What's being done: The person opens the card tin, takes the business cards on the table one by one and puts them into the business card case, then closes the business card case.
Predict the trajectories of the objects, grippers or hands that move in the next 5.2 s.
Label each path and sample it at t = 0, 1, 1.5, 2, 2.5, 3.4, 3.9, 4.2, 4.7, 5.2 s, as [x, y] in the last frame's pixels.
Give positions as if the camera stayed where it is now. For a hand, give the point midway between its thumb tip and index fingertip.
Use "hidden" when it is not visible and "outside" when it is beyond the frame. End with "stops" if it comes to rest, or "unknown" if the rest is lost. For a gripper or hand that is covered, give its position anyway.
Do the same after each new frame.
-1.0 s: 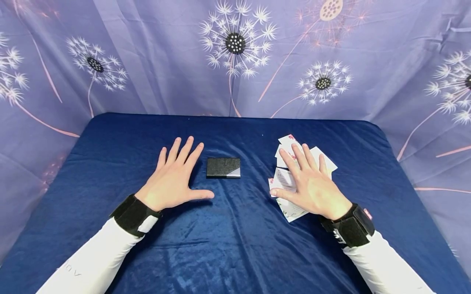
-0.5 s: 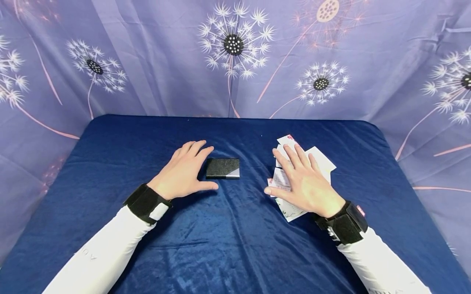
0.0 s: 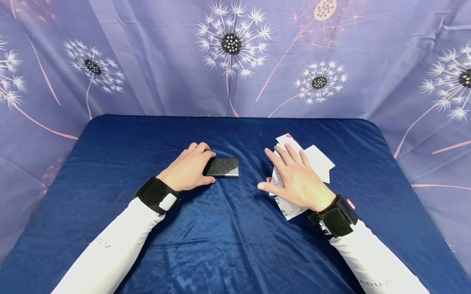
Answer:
black business card case: [222, 167] [222, 167] [225, 169] [232, 175] [236, 182] [236, 182] [236, 182] [236, 182] [235, 181] [234, 178]
left hand: [218, 168] [221, 168] [223, 171] [230, 177] [234, 185] [233, 185] [233, 185] [233, 185] [230, 178] [224, 165]
right hand: [265, 168] [256, 168] [253, 169] [252, 173] [251, 182] [250, 184] [251, 184] [251, 184] [253, 184] [253, 187]

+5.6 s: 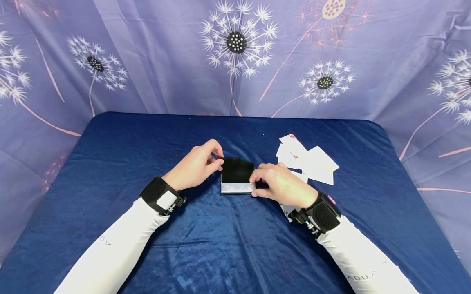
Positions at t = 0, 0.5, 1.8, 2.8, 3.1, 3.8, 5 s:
right hand: [255, 192] [255, 192] [255, 192] [255, 192] [259, 185] [304, 160] [331, 164]

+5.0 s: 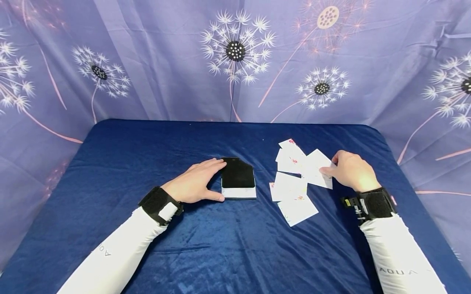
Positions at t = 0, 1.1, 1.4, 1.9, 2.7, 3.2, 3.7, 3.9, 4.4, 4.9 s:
white business card: [316, 164] [314, 154] [306, 153] [277, 154] [247, 163] [240, 167] [238, 168] [238, 169] [238, 179] [237, 186]
right hand: [330, 168] [331, 150] [323, 149] [293, 148] [260, 154] [251, 157] [249, 158] [249, 159] [248, 169] [247, 177]

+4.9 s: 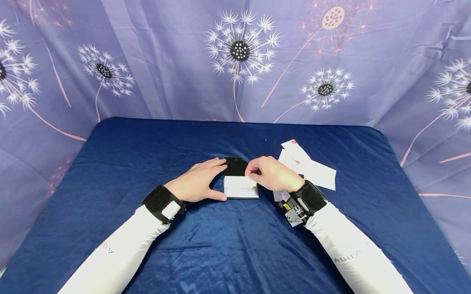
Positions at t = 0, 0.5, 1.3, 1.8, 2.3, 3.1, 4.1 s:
white business card: [320, 176] [320, 176] [320, 176] [320, 176] [320, 176] [319, 176] [314, 167]
right hand: [250, 177] [251, 180] [264, 172] [295, 162] [323, 164] [328, 172] [329, 161]

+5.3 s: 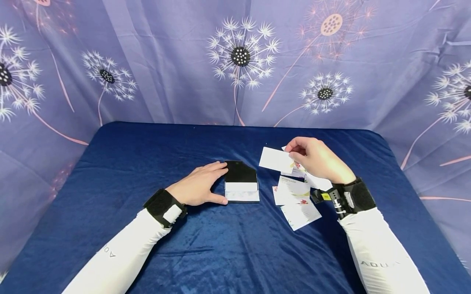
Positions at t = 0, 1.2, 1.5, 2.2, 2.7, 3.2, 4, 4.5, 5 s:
white business card: [277, 160] [243, 172] [242, 176] [241, 182] [242, 187] [242, 190] stops
right hand: [292, 154] [255, 164] [253, 167] [252, 173] [252, 179] [252, 184] [252, 183] [269, 173] [297, 171]

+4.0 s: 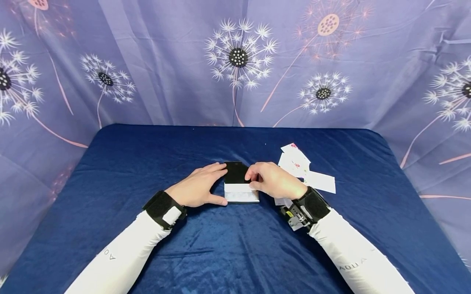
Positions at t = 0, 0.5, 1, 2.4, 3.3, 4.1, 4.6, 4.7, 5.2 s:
white business card: [319, 182] [319, 182] hidden [321, 180] [320, 172] [299, 165] [282, 160] [278, 162] [263, 164]
right hand: [251, 184] [268, 173] [296, 171] [335, 180] [337, 167] [315, 158] [300, 155] [295, 156] [281, 157]

